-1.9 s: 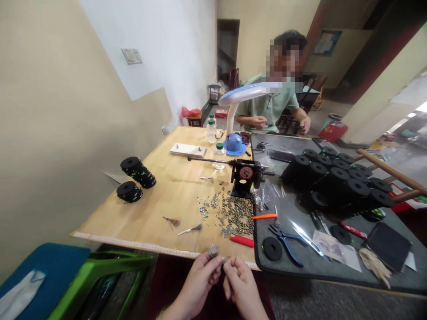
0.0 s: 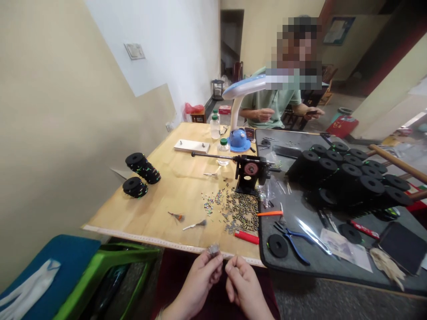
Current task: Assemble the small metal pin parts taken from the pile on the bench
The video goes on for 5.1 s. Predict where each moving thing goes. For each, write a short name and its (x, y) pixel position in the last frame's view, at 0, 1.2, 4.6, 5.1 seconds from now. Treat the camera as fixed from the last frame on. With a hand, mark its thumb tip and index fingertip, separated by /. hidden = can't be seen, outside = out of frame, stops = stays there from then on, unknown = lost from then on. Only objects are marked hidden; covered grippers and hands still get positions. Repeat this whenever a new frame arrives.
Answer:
small gray bundle of wire pins: (213, 251) (217, 255) hidden (218, 180)
right hand: (227, 261)/(227, 272) (228, 257)/(226, 264) unknown

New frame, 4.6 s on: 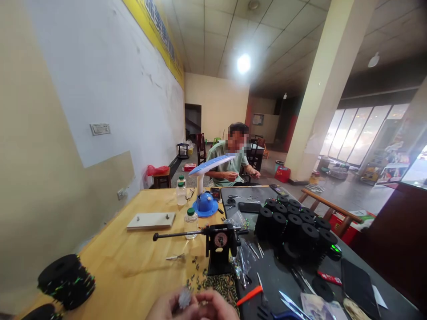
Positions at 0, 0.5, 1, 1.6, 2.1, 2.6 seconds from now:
small gray bundle of wire pins: hidden (184, 266) (200, 240) (199, 253) stops

